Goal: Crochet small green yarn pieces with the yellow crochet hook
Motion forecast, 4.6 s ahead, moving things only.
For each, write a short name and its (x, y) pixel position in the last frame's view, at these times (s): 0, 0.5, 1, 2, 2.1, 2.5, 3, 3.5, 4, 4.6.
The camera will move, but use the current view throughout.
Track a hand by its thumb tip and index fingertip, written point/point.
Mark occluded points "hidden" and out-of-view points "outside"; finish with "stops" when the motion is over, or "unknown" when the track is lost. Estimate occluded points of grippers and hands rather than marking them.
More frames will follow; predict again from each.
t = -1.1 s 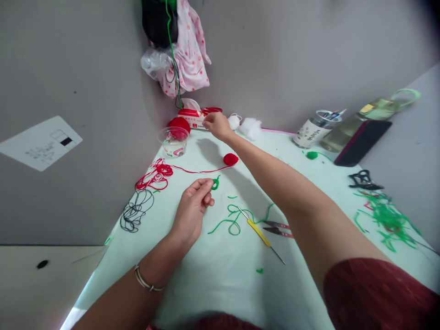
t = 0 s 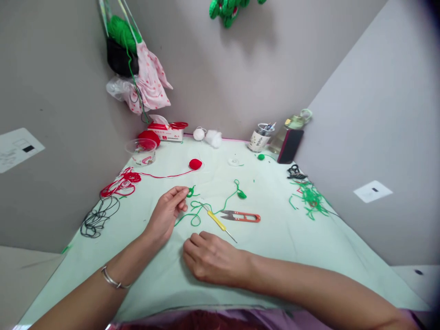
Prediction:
small green crocheted ring: (190, 192) (201, 176) (213, 194) (205, 188) (201, 184) (200, 182) (201, 183) (198, 182) (211, 198) hidden
yellow crochet hook: (217, 221) (217, 221) (217, 221) (217, 221) (217, 221) (217, 221) (217, 221) (225, 211) (248, 189) (245, 191)
orange thread snips: (241, 216) (241, 216) (241, 216) (241, 216) (241, 216) (237, 218) (241, 227) stops
left hand: (192, 189)/(189, 191) (204, 173)/(200, 176) (214, 191)/(212, 195) (207, 186)/(202, 191) (203, 183)/(198, 186) (202, 182)/(198, 185) (202, 182)/(199, 186) (199, 181)/(196, 186) (210, 197)/(209, 200) (219, 202)/(218, 199)
right hand: (190, 255)/(194, 260) (215, 230)/(214, 238) (250, 185)/(243, 182) (257, 178)/(251, 175) (255, 183)/(245, 179) (236, 225)/(236, 221) (226, 207)/(228, 210) (231, 214)/(230, 219) (243, 191)/(243, 192) (236, 196)/(240, 199)

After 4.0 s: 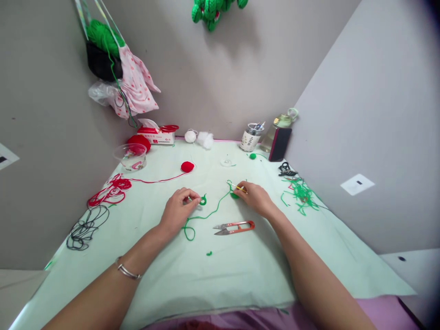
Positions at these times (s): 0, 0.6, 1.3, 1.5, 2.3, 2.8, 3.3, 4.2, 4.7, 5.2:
green crocheted leaf with yarn tail: (234, 194) (228, 192) (210, 219) (209, 223) (207, 231) (196, 217) (197, 216) (195, 215) (198, 217) (205, 233)
yellow crochet hook: (240, 189) (236, 191) (219, 220) (218, 224) (216, 230) (244, 189) (236, 189) (243, 186) (236, 188) (242, 190)
left hand: (201, 200)/(201, 202) (211, 204)/(210, 201) (212, 202)/(211, 203) (214, 206)/(211, 203) (212, 205)/(212, 199) (207, 198)/(205, 204) (209, 201)/(205, 202) (205, 197)/(202, 203) (209, 200)/(206, 204) (215, 211)/(213, 224)
right hand: (235, 191)/(236, 192) (229, 197)/(232, 199) (222, 218)/(209, 219) (222, 220)/(209, 223) (216, 228)/(208, 234) (246, 177)/(234, 191) (235, 184)/(229, 190) (246, 182)/(240, 188) (238, 187)/(228, 190) (233, 188)/(232, 189)

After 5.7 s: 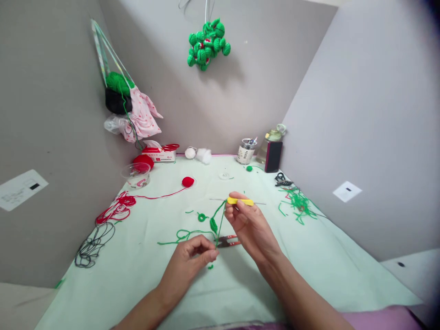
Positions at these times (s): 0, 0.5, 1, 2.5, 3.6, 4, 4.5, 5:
small green crocheted ring: (201, 217) (201, 217) (203, 217) (212, 221) (211, 224) (210, 223) (210, 226) (214, 222)
green crocheted leaf with yarn tail: (213, 225) (214, 217) (235, 228) (239, 232) (233, 231) (222, 234) stops
yellow crochet hook: (240, 201) (243, 205) (247, 208) (250, 215) (250, 221) (246, 232) (238, 240) (236, 263)
left hand: (220, 249)/(212, 257) (221, 286)/(213, 298) (197, 216)/(199, 217) (217, 220)/(211, 223) (212, 221)/(207, 218) (212, 222)/(209, 222) (214, 225)/(209, 226) (215, 222)/(211, 221)
right hand: (235, 200)/(230, 196) (239, 203)/(231, 200) (244, 203)/(235, 205) (243, 210)/(241, 219) (232, 215)/(229, 218) (225, 226)/(220, 228) (222, 232)/(214, 232) (223, 235)/(211, 230)

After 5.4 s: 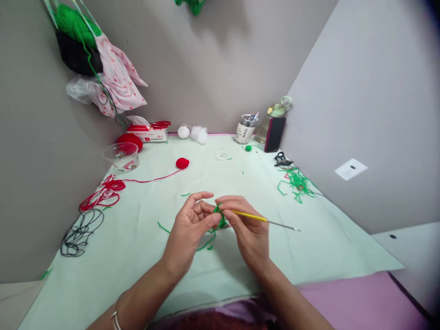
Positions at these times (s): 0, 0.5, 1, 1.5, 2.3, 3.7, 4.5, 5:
small green crocheted ring: (218, 213) (227, 209) (229, 208) (222, 209) (233, 212) (236, 219) (233, 218) (228, 221)
green crocheted leaf with yarn tail: (222, 223) (230, 224) (236, 219) (245, 232) (238, 218) hidden hidden (227, 228)
yellow crochet hook: (248, 215) (256, 207) (251, 203) (256, 208) (251, 206) (278, 227) (258, 273) (281, 219)
left hand: (221, 211)/(212, 196) (205, 209)/(209, 229) (218, 206)/(210, 234) (216, 206)/(213, 217) (209, 204)/(206, 214) (227, 220)/(228, 197) (232, 215)/(224, 193) (229, 216)/(224, 195)
right hand: (225, 209)/(219, 210) (233, 202)/(227, 205) (238, 198)/(229, 201) (235, 201)/(228, 203) (241, 202)/(232, 205) (247, 214)/(241, 214) (236, 234)/(228, 225) (257, 213)/(247, 218)

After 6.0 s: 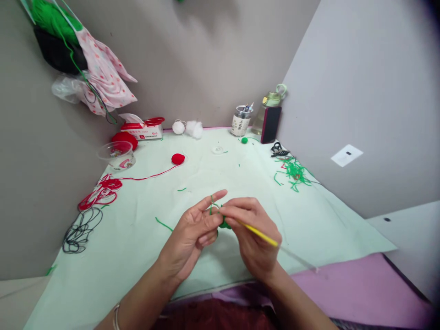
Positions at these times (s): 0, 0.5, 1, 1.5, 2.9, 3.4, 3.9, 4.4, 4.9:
small green crocheted ring: (221, 216) (215, 218) (220, 220) hidden (225, 219) (220, 225) (219, 221) (216, 223) (220, 213)
green crocheted leaf with yarn tail: (225, 225) (217, 231) hidden hidden (223, 233) (223, 233) (228, 245) (225, 238) (222, 231)
yellow crochet hook: (259, 234) (272, 206) (250, 242) (246, 247) (263, 205) (250, 244) (279, 211) (241, 249) (261, 204)
left hand: (227, 212)/(227, 192) (220, 217)/(225, 197) (224, 208)/(222, 191) (226, 209)/(222, 188) (227, 212)/(223, 189) (225, 207)/(224, 191) (227, 210)/(226, 193) (223, 205)/(222, 192) (219, 201)/(223, 191)
right hand: (228, 217)/(218, 211) (252, 204)/(243, 209) (226, 218)/(215, 212) (229, 215)/(217, 214) (241, 202)/(232, 206) (230, 216)/(219, 212) (245, 206)/(237, 206) (227, 218)/(213, 212) (233, 202)/(225, 202)

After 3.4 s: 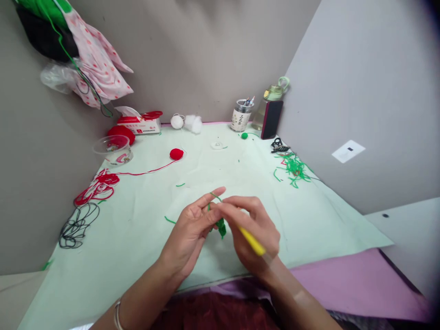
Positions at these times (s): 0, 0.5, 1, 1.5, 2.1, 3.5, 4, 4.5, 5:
small green crocheted ring: (219, 221) (218, 217) (216, 219) (220, 209) (218, 212) (195, 207) (198, 207) (203, 186) hidden
green crocheted leaf with yarn tail: (222, 229) (228, 241) (225, 234) (222, 227) (222, 225) (195, 216) (196, 216) (200, 194) (203, 195)
yellow crochet hook: (250, 240) (281, 206) (240, 245) (262, 200) (275, 201) (197, 223) (202, 221) (212, 196) hidden
orange thread snips: (229, 208) (229, 208) (229, 208) (229, 208) (229, 208) (225, 185) (214, 186) (217, 179) (223, 187)
left hand: (225, 203)/(223, 186) (226, 205)/(225, 188) (223, 200)/(222, 187) (219, 196)/(222, 186) (221, 201)/(223, 188) (205, 193)/(209, 177) (209, 193)/(212, 180) (211, 171)/(207, 166) (211, 180)/(207, 178)
right hand: (230, 211)/(219, 208) (246, 202)/(238, 201) (226, 214)/(213, 208) (233, 197)/(225, 197) (245, 197)/(238, 198) (220, 191)/(216, 182) (211, 191)/(210, 184) (214, 180)/(215, 184) (225, 167)/(228, 168)

